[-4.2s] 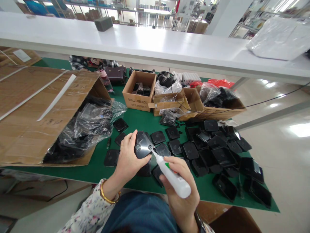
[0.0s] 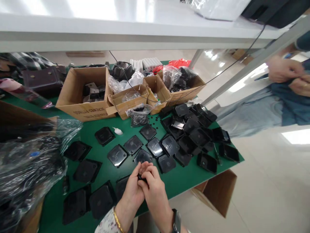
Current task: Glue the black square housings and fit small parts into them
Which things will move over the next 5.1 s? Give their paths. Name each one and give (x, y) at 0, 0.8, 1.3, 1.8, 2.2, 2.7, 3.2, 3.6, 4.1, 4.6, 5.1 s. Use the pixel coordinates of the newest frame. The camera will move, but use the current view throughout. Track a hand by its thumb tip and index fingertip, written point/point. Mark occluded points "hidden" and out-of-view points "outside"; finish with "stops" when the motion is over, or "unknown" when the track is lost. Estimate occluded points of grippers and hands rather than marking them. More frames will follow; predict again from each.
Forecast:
handful of small black parts: (141, 176) (137, 208) (141, 207) hidden hidden hidden hidden hidden hidden hidden (148, 175)
left hand: (143, 164)/(146, 163) (136, 204)/(138, 201) (140, 206)/(143, 205) (149, 188)/(150, 188) (149, 188)/(149, 190) (148, 188)/(149, 190) (148, 188)/(149, 189) (147, 188)/(149, 188) (149, 188)/(149, 192) (152, 186)/(148, 197) (150, 168)/(148, 178)
right hand: (142, 181)/(138, 179) (143, 218)/(145, 213) (149, 226)/(151, 219) (157, 191)/(154, 190) (158, 186)/(157, 188) (157, 189)/(155, 192) (157, 185)/(158, 184) (155, 185)/(159, 184) (158, 185)/(160, 183) (152, 194)/(149, 192) (149, 174)/(149, 174)

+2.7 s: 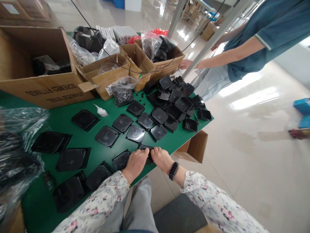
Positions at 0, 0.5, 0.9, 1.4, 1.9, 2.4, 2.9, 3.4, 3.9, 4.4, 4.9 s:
left hand: (146, 154)/(147, 156) (146, 155)/(147, 155) (145, 155)/(147, 155) (147, 154)/(147, 157) (151, 146)/(148, 157) (146, 134)/(145, 144) (139, 133)/(138, 137) (138, 133)/(137, 134) stops
right hand: (154, 154)/(152, 156) (153, 151)/(154, 150) (151, 151)/(154, 150) (154, 149)/(155, 148) (152, 154)/(148, 153) (145, 140)/(145, 140) (146, 132)/(145, 133) (145, 132)/(145, 133) (143, 131)/(142, 132) stops

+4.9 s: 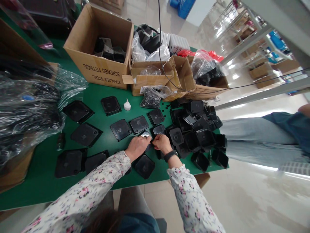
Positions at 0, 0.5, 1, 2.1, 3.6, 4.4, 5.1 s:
handful of small black parts: hidden (140, 139) hidden hidden (114, 139) hidden hidden
left hand: (150, 141)/(148, 142) (140, 134)/(142, 144) (133, 131)/(134, 118) (133, 131)/(133, 119) (114, 135)/(113, 142) (120, 136)/(119, 117) (120, 137)/(120, 119)
right hand: (153, 142)/(154, 143) (144, 141)/(142, 142) (138, 129)/(136, 131) (136, 132)/(137, 135) (118, 141)/(120, 137) (129, 134)/(127, 132) (128, 133)/(127, 135)

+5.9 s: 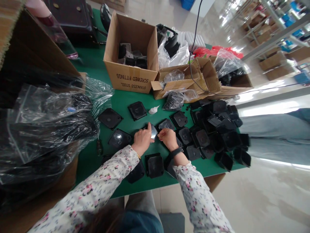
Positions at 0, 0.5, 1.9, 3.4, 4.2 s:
right hand: (159, 136)/(159, 136) (156, 145)/(153, 143) (172, 183)/(168, 181) (164, 174)/(164, 176) (158, 193)/(157, 189)

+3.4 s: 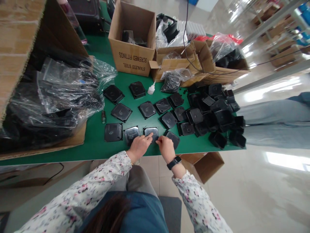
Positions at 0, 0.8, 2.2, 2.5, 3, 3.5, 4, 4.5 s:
left hand: (150, 142)/(151, 141) (149, 138)/(148, 144) (131, 145)/(131, 129) (132, 144)/(131, 128) (132, 145)/(131, 128) (131, 146)/(132, 130) (110, 131)/(127, 142) (115, 145)/(115, 145)
right hand: (158, 141)/(159, 143) (150, 143)/(149, 141) (139, 139)/(137, 139) (140, 140)/(139, 140) (140, 141)/(139, 143) (139, 140)/(138, 140) (119, 146)/(115, 144) (116, 147)/(112, 146)

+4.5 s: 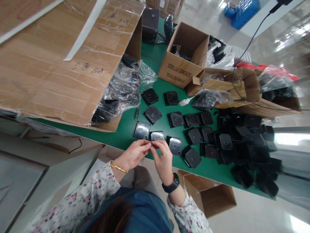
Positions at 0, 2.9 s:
left hand: (154, 145)/(152, 144) (155, 168)/(151, 169)
right hand: (153, 147)/(150, 144) (187, 183)/(183, 174)

